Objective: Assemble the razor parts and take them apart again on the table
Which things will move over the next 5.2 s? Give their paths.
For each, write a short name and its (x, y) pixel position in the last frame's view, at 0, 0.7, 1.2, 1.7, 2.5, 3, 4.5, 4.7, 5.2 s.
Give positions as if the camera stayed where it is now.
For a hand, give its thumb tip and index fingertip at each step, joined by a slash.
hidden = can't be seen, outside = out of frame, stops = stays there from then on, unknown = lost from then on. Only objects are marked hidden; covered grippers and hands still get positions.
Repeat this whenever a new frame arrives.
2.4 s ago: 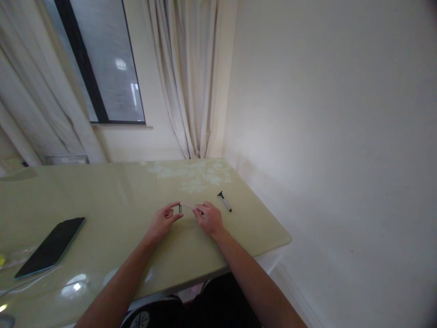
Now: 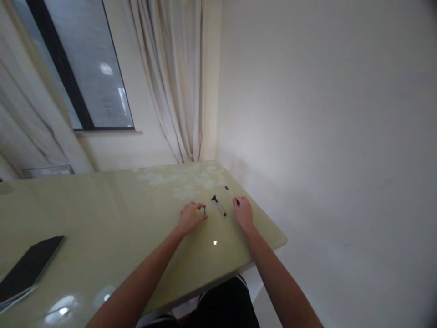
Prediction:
black and silver razor handle: (220, 207) (220, 207) (220, 207) (220, 207) (220, 207) hidden (207, 202) (181, 206) (166, 211)
razor blade cartridge: (205, 211) (205, 208) (207, 208) (207, 208) (207, 208) (207, 208) (149, 218) stops
razor blade cartridge: (214, 197) (214, 197) (214, 197) (214, 197) (214, 197) hidden (200, 194) (176, 199) (164, 205)
right hand: (234, 197)/(231, 199) (234, 205)/(230, 202) (232, 201)/(230, 196) (166, 217)/(163, 214) (185, 209)/(189, 224) (214, 188)/(210, 194) (208, 204)/(206, 202) (182, 208)/(180, 207) (166, 217)/(165, 210)

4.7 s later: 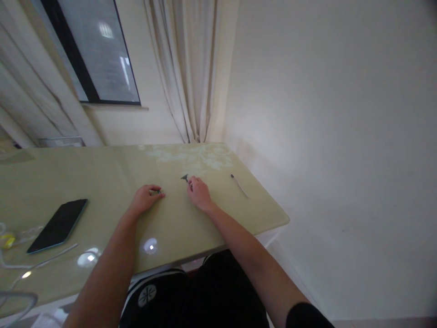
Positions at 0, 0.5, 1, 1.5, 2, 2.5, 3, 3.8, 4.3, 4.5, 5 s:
black and silver razor handle: (189, 183) (175, 187) (175, 189) (175, 195) (175, 191) (171, 196) (171, 191) stops
white toothbrush with dark bristles: (240, 186) (240, 186) (240, 186) (237, 186) (193, 187) (190, 189) stops
razor blade cartridge: (184, 177) (173, 182) (170, 182) (170, 183) (173, 184) (170, 186) (172, 184) stops
left hand: (163, 194)/(160, 191) (161, 196)/(159, 191) (160, 197)/(158, 193) (167, 187)/(165, 187) (177, 197)/(178, 195) (172, 202)/(174, 199) (174, 190)/(173, 195) (177, 192)/(174, 200) (174, 191)/(172, 201) (174, 191)/(172, 201) (172, 192)/(169, 200)
right hand: (190, 186)/(188, 184) (175, 192)/(174, 186) (172, 198)/(174, 187) (238, 190)/(237, 186) (194, 196)/(190, 190) (186, 204)/(184, 195) (187, 196)/(188, 189) (188, 190)/(194, 192) (189, 190)/(194, 197) stops

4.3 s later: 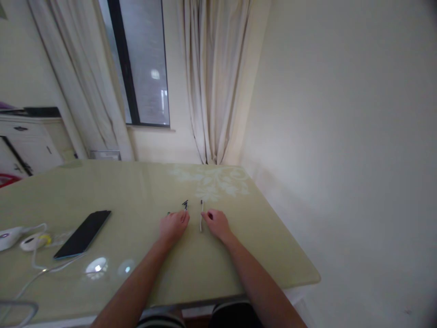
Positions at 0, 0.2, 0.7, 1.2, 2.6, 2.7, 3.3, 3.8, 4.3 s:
white toothbrush with dark bristles: (202, 216) (202, 215) (201, 216) (201, 216) (254, 215) (254, 216) (255, 214) (243, 213) (204, 215)
right hand: (201, 213)/(206, 222) (201, 213)/(206, 222) (202, 213)/(205, 221) (200, 214)/(204, 215) (255, 217)/(256, 221) (256, 218)/(258, 222) (257, 218)/(260, 222) (245, 218)/(245, 220) (204, 220)/(206, 219)

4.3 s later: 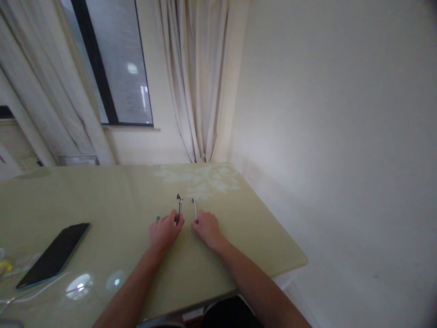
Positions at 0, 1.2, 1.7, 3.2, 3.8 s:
black and silver razor handle: (179, 210) (194, 219) (195, 220) (237, 202) (214, 209)
razor blade cartridge: (178, 197) (190, 217) (190, 218) (228, 207) (229, 207)
left hand: (180, 216)/(176, 222) (190, 221)/(191, 210) (190, 224)/(193, 212) (229, 213)/(228, 204) (165, 217)/(160, 212)
right hand: (196, 221)/(198, 219) (195, 215)/(192, 229) (194, 217)/(198, 230) (244, 192)/(233, 201) (216, 198)/(207, 214)

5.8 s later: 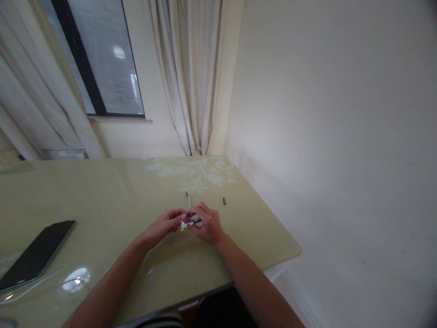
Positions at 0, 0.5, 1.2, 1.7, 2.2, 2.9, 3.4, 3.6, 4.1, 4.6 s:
black and silver razor handle: (192, 222) (194, 209) stops
right hand: (187, 222)/(186, 215) (193, 206)/(187, 213) (189, 211)/(185, 215) stops

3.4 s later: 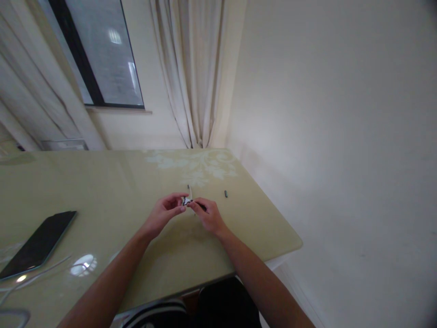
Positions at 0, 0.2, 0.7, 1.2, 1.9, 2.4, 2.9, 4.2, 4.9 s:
black and silver razor handle: (195, 203) (195, 203) (194, 203) (195, 203) (192, 205) (190, 207) (227, 180) hidden (240, 191)
white toothbrush with dark bristles: (191, 196) (191, 196) (191, 196) (191, 196) (191, 196) (191, 196) (191, 196) (188, 199) (226, 202)
razor blade cartridge: (183, 201) (183, 201) (184, 201) (185, 202) (184, 203) (185, 203) (220, 173) hidden (234, 184)
left hand: (187, 208)/(188, 196) (187, 207)/(189, 196) (188, 206)/(189, 197) (190, 205)/(190, 198) (187, 209)/(188, 197) (187, 210)/(189, 196) (192, 212)/(201, 208) (186, 204)/(183, 214) (223, 213)/(216, 222)
right hand: (190, 203)/(188, 209) (191, 203)/(189, 208) (191, 202)/(189, 207) (191, 202)/(189, 207) (192, 202)/(187, 212) (192, 203)/(189, 212) (224, 182)/(223, 181) (227, 185)/(224, 190) (225, 182)/(221, 195)

